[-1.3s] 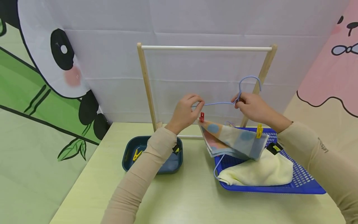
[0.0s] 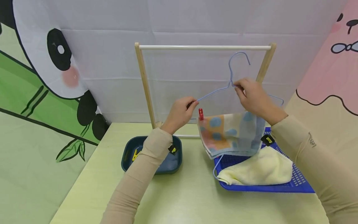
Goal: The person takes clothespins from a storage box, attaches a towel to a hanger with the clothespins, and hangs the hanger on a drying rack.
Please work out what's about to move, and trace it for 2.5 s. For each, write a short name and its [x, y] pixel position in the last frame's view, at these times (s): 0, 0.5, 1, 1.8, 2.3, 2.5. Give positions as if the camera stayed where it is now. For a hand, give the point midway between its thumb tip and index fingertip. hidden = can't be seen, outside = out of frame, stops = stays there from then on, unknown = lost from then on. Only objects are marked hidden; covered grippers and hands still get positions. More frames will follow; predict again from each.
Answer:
light blue wire hanger: [230, 87] [225, 78] [220, 72] [210, 65] [206, 63] [204, 63]
polka-dot towel: [230, 134] [223, 130] [217, 127] [206, 119] [199, 118] [197, 117]
red clothespin: [201, 114] [195, 108] [190, 104] [179, 99] [173, 98] [172, 98]
left hand: [193, 105] [187, 98] [182, 94] [172, 88] [166, 86] [165, 85]
right hand: [229, 88] [229, 78] [225, 72] [214, 66] [208, 65] [206, 64]

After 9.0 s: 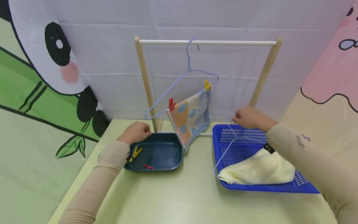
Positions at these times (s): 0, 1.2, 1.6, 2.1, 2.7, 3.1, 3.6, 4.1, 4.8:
red clothespin: [148, 167] [148, 167] [148, 167] [149, 166] [151, 166] [152, 164] [153, 162] stops
left hand: [146, 134] [143, 163] [143, 162] [144, 161] [146, 160] [147, 159] [147, 158] [148, 155] [149, 155]
right hand: [229, 121] [237, 136] [237, 137] [236, 137] [235, 138] [234, 139] [234, 138] [233, 135] [236, 134]

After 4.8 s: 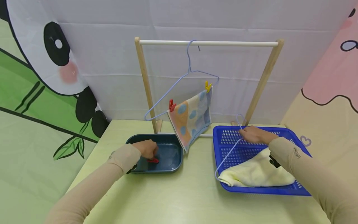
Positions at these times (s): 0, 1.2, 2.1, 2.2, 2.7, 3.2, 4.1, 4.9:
light blue wire hanger: [242, 138] [247, 133] [256, 122] [256, 122] [259, 120] [262, 117] [271, 107] [271, 97]
pale yellow towel: [260, 172] [259, 170] [255, 162] [255, 162] [254, 159] [254, 155] [256, 146] [252, 139]
red clothespin: [153, 161] [154, 159] [159, 147] [160, 149] [169, 149] [177, 151] [189, 132] [196, 122]
left hand: [148, 157] [148, 154] [155, 147] [156, 147] [165, 148] [173, 149] [184, 131] [190, 119]
right hand: [237, 136] [242, 130] [247, 117] [249, 118] [251, 116] [256, 114] [265, 103] [264, 93]

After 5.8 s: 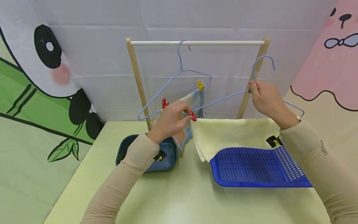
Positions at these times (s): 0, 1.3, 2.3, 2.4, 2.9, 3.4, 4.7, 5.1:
left hand: [187, 116] [185, 116] [182, 120] [183, 120] [189, 118] [185, 118] [150, 143] [144, 143]

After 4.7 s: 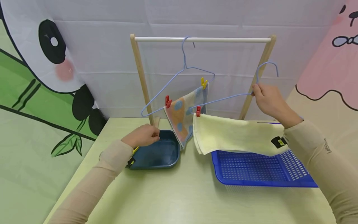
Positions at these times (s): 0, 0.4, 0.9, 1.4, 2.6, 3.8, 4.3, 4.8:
light blue wire hanger: [254, 94] [254, 95] [253, 97] [257, 93] [260, 88] [261, 87] [260, 88] [257, 88]
pale yellow towel: [238, 136] [240, 137] [240, 138] [241, 132] [240, 129] [239, 127] stops
red clothespin: [198, 111] [199, 110] [199, 110] [201, 102] [201, 98] [200, 96] [199, 98] [197, 99]
left hand: [153, 140] [147, 140] [144, 142] [140, 140] [140, 145] [139, 146] [141, 144] [143, 142]
right hand: [247, 90] [246, 92] [245, 94] [251, 90] [254, 85] [255, 84] [253, 85] [251, 86]

